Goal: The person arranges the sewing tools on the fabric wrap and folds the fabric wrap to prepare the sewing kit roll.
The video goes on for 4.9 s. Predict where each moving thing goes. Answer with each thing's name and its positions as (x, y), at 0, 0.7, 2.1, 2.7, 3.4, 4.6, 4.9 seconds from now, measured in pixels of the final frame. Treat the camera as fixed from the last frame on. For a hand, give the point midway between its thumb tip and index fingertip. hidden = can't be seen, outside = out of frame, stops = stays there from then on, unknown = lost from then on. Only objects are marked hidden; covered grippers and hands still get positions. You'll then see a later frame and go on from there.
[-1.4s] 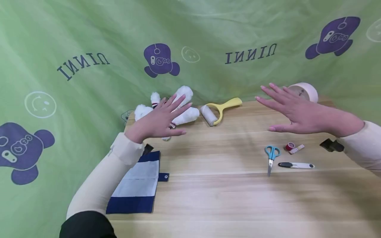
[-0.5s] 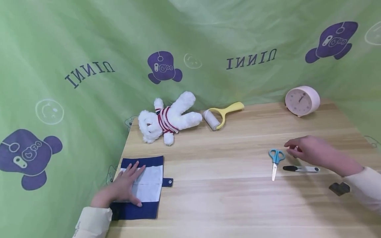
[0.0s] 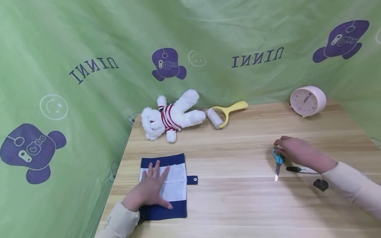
navy and white fabric wrap: (163, 186) (182, 186) (219, 182) (228, 172) stops
black and white thread snips: (304, 170) (304, 170) (299, 147) (244, 129) (208, 149) (207, 170) (207, 171)
left hand: (170, 187) (173, 187) (196, 178) (204, 170) (204, 170) unknown
right hand: (278, 152) (283, 152) (302, 153) (241, 124) (207, 141) (207, 158) (205, 159)

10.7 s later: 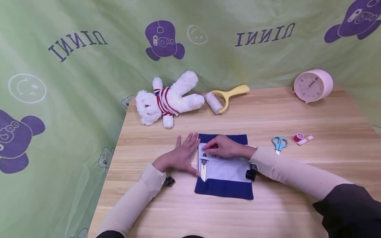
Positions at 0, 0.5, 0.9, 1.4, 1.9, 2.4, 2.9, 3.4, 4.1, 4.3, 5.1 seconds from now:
blue-handled scissors: (279, 148) (279, 148) (279, 148) (278, 150) (279, 151) (256, 116) (226, 126) (221, 135) (222, 145) (222, 149) (222, 150)
left hand: (200, 157) (205, 168) (205, 169) unknown
right hand: (206, 151) (279, 128) (300, 142) (279, 140) (277, 142) (258, 105) (226, 116) (220, 125) (222, 134) (222, 139) (222, 141)

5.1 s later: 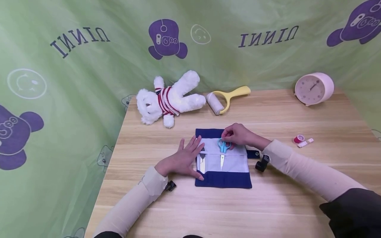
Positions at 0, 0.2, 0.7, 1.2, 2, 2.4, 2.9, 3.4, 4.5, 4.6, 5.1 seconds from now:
red thread spool: (299, 139) (299, 139) (299, 139) (299, 139) (299, 139) (299, 139) (299, 139) (298, 138) (213, 147) stops
right hand: (223, 142) (223, 141) (223, 142) (222, 145) (236, 129) (308, 113) (309, 138) (296, 140) (213, 148) stops

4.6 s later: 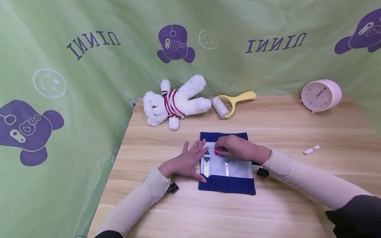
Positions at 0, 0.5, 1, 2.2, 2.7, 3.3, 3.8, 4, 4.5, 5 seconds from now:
right hand: (217, 153) (217, 154) (216, 154) (217, 150) (219, 151) (219, 152) (220, 154) (219, 154) (245, 126) (323, 140)

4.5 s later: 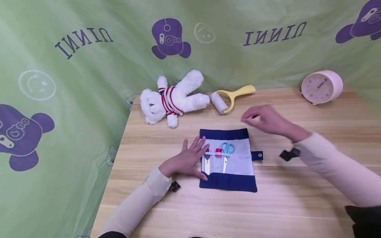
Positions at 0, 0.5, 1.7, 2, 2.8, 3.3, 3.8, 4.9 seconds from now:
small white needle case: (311, 144) (311, 144) (269, 120) (244, 143) (245, 149) stops
right hand: (244, 122) (323, 134) (278, 114) (244, 136) (243, 144) stops

